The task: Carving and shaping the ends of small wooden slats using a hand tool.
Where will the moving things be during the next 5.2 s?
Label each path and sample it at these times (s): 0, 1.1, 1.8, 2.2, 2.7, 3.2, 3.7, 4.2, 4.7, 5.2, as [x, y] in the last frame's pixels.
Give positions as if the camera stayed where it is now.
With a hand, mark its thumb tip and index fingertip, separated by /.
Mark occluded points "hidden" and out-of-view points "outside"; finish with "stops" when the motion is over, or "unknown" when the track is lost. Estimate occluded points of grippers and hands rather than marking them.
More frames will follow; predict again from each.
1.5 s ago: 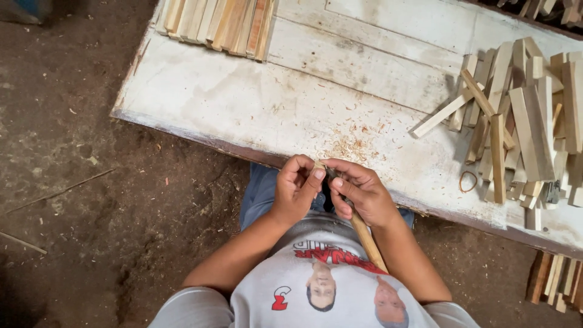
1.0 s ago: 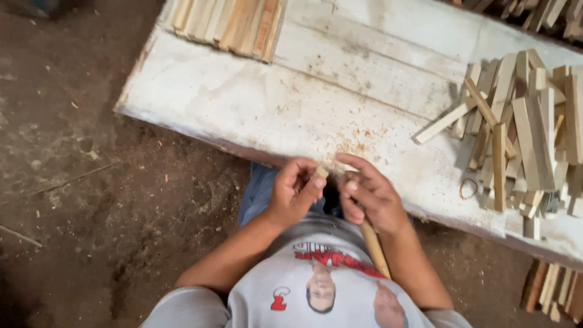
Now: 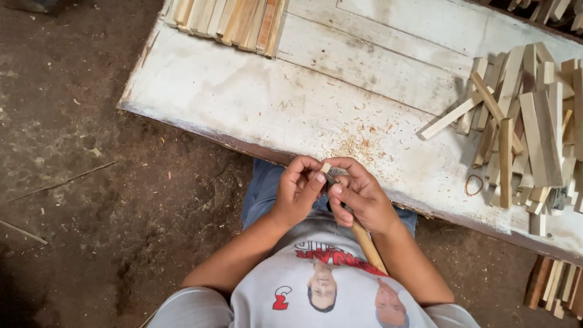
carving knife with long wooden handle: [361, 233] [368, 228] [361, 232] [373, 224] [369, 224] [362, 230] [364, 228] [364, 232] [369, 219] [343, 80]
small pale wooden slat: [324, 173] [325, 198] [327, 172] [329, 184] [317, 181] [325, 172] [324, 171] [330, 170] [331, 177] [286, 42]
left hand: [321, 174]/[322, 169] [326, 168]/[328, 171] [326, 174]/[324, 169] [330, 185]/[328, 180] [314, 166]/[330, 175] [328, 172]/[329, 177] [328, 171]/[328, 180] [324, 168]/[330, 171] [336, 180]/[338, 158] [273, 80]/[267, 72]
right hand: [334, 188]/[327, 163] [345, 182]/[336, 161] [336, 187]/[331, 162] [353, 170]/[347, 155] [352, 180]/[343, 159] [338, 187]/[331, 161] [340, 183]/[332, 166] [341, 187]/[333, 158] [339, 174]/[340, 146] outside

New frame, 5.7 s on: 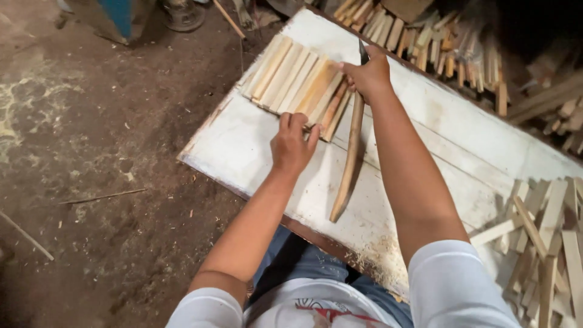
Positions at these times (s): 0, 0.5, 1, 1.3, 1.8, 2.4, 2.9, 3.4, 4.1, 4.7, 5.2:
carving knife with long wooden handle: [355, 132] outside outside outside outside outside outside outside outside outside outside
cream-white wooden slat: [496, 231] [496, 231] [477, 233] [462, 235] [432, 287] [417, 300] [413, 295] [390, 295] [378, 282] [367, 303] [376, 276]
left hand: [318, 127]/[306, 123] [445, 218]/[448, 196] [499, 213]/[497, 201] [466, 233]/[469, 216] [417, 286]/[429, 271] [406, 301]/[418, 283] [396, 293]/[408, 279] [388, 290]/[389, 293] [378, 283]/[370, 286] [378, 277]/[379, 267] [370, 275]/[368, 268]
right hand: [340, 65]/[365, 48] [457, 274]/[451, 238] outside/[489, 300] [449, 311]/[439, 287] [425, 301]/[427, 265] [426, 294]/[425, 272] [406, 308]/[405, 274] [423, 301]/[414, 268] [390, 303]/[384, 282] [405, 299]/[396, 269] [387, 303]/[382, 271]

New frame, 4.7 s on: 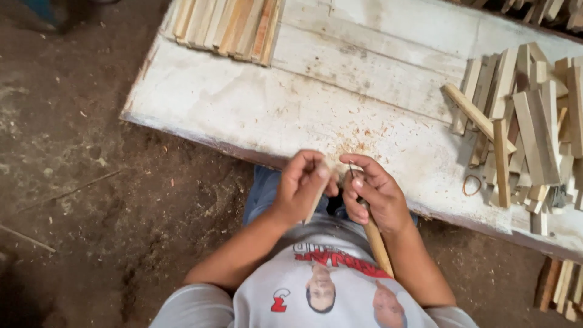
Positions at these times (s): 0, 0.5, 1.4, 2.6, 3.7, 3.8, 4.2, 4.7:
carving knife with long wooden handle: [372, 230] [362, 231] [373, 216] [362, 227] stops
cream-white wooden slat: [318, 191] [326, 169] [331, 182] [293, 181] [333, 163] [332, 163] [331, 164] [326, 165]
left hand: [326, 167]/[328, 161] [323, 172]/[322, 168] [328, 184]/[328, 177] [250, 153]/[269, 178] [330, 173]/[333, 156] [329, 172]/[332, 155] [331, 171]/[330, 151] [324, 168]/[325, 150]
right hand: [354, 181]/[343, 158] [338, 189]/[331, 163] [357, 162]/[349, 142] [338, 178]/[327, 160] [340, 182]/[338, 157] [340, 182]/[338, 156] [346, 175]/[339, 157] [342, 180]/[335, 152]

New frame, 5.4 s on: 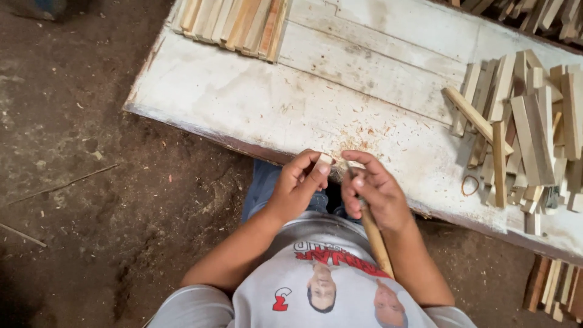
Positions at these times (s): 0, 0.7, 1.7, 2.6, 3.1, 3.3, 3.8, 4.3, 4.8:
carving knife with long wooden handle: [371, 227] [371, 225] [364, 229] [365, 228] [378, 218] [369, 228] [362, 230] [361, 230] [365, 212]
cream-white wooden slat: [324, 163] [328, 170] [331, 167] [330, 167] [323, 185] [327, 167] [321, 170] [321, 171] [325, 173]
left hand: [325, 167]/[331, 167] [334, 172]/[328, 169] [327, 171]/[328, 163] [330, 172]/[324, 164] [323, 172]/[336, 177] [324, 164]/[331, 174] [323, 170]/[321, 178] [322, 167]/[321, 178] [330, 180]/[332, 155]
right hand: [355, 181]/[345, 156] [353, 175]/[343, 155] [341, 183]/[334, 157] [341, 182]/[334, 159] [364, 166]/[358, 147] [350, 181]/[341, 156] [336, 182]/[328, 164] [337, 184]/[329, 164] [333, 171]/[336, 140]

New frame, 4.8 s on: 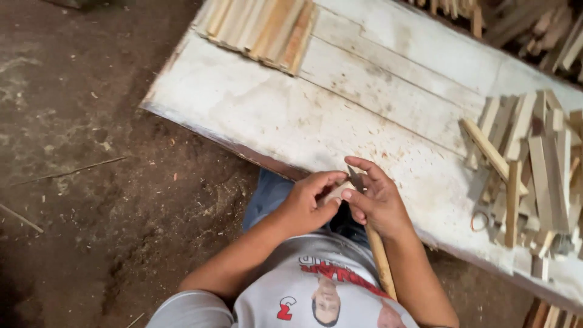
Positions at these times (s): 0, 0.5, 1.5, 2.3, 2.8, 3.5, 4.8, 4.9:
carving knife with long wooden handle: [373, 237] [358, 95] [432, 242] [449, 268] [399, 248] [394, 256] [373, 254] [371, 253]
cream-white wooden slat: [336, 192] [308, 51] [290, 35] stops
yellowish wooden slat: [493, 156] [493, 156] [493, 156] [405, 149] [376, 172] [375, 189] [341, 186] [341, 186]
left hand: [341, 200]/[345, 175] [293, 90]/[288, 84] [429, 135]/[441, 120] [400, 154]/[400, 127] [368, 182]/[371, 165] [364, 194]/[372, 176] [342, 187]/[338, 191] [341, 188]/[336, 190]
right hand: [344, 192]/[349, 160] [324, 16]/outside [453, 191]/[434, 164] [473, 211]/[467, 190] [385, 195]/[385, 163] [384, 202]/[380, 180] [355, 203]/[348, 185] [354, 202]/[347, 183]

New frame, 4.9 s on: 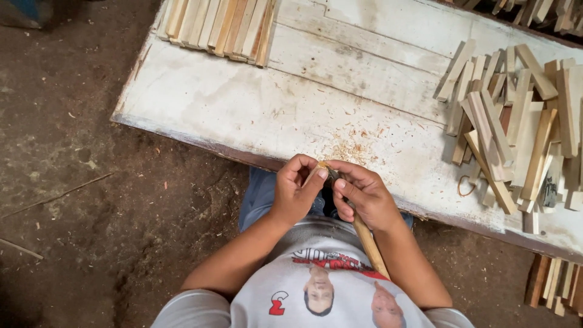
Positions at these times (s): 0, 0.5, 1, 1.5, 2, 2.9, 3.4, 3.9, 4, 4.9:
carving knife with long wooden handle: [362, 231] [364, 232] [361, 232] [360, 229] [367, 225] [378, 225] [368, 219] [359, 226] stops
yellowish wooden slat: [322, 168] [304, 200] [302, 205] [322, 178] [325, 172] [312, 159] [314, 161] [325, 162] stops
left hand: [324, 170]/[321, 173] [308, 168]/[316, 165] [319, 185]/[314, 174] [327, 185]/[316, 173] [325, 175]/[326, 174] [285, 152]/[279, 132] [319, 170]/[321, 164] [324, 174]/[327, 154] stops
right hand: [339, 183]/[330, 164] [341, 185]/[333, 158] [338, 182]/[329, 165] [339, 177]/[331, 164] [348, 175]/[339, 157] [353, 178]/[351, 155] [350, 166]/[343, 144] [334, 180]/[331, 155] [335, 179]/[331, 155] [335, 178]/[328, 159]

